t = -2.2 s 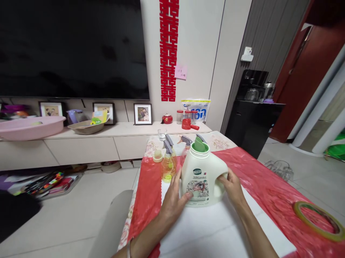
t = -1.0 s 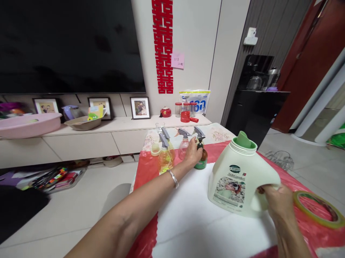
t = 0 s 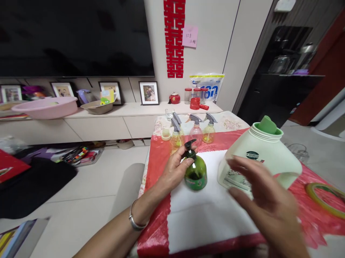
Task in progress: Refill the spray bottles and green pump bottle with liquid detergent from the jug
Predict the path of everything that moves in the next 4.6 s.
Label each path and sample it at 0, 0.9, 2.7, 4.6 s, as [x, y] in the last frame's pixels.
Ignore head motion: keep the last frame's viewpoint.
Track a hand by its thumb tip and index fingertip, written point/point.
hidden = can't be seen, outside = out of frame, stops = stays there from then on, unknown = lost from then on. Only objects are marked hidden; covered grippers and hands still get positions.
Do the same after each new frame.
pale green detergent jug: [256, 162] [256, 162] [256, 162] [266, 164]
black pump head with tube: [190, 148] [176, 158] [166, 158] [166, 158]
left hand: [192, 159]/[194, 146] [188, 163]/[185, 154] [173, 162]/[174, 161] [203, 188]/[190, 161]
right hand: [236, 190]/[239, 161] [184, 185]/[194, 150] [194, 178]/[209, 147] [280, 160]/[280, 167]

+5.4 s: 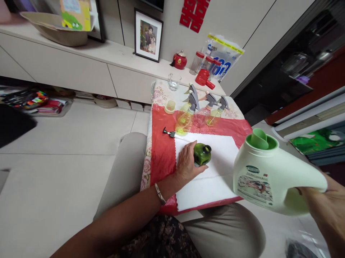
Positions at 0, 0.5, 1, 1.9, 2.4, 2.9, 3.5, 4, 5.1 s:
pale green detergent jug: [270, 178] [272, 186] [266, 183] [264, 178] [265, 177] [262, 175] [258, 174] stops
right hand: [297, 181]/[296, 176] [301, 188]/[291, 176] [294, 180]/[285, 171] [287, 176]/[282, 165] [286, 174]/[281, 163] unknown

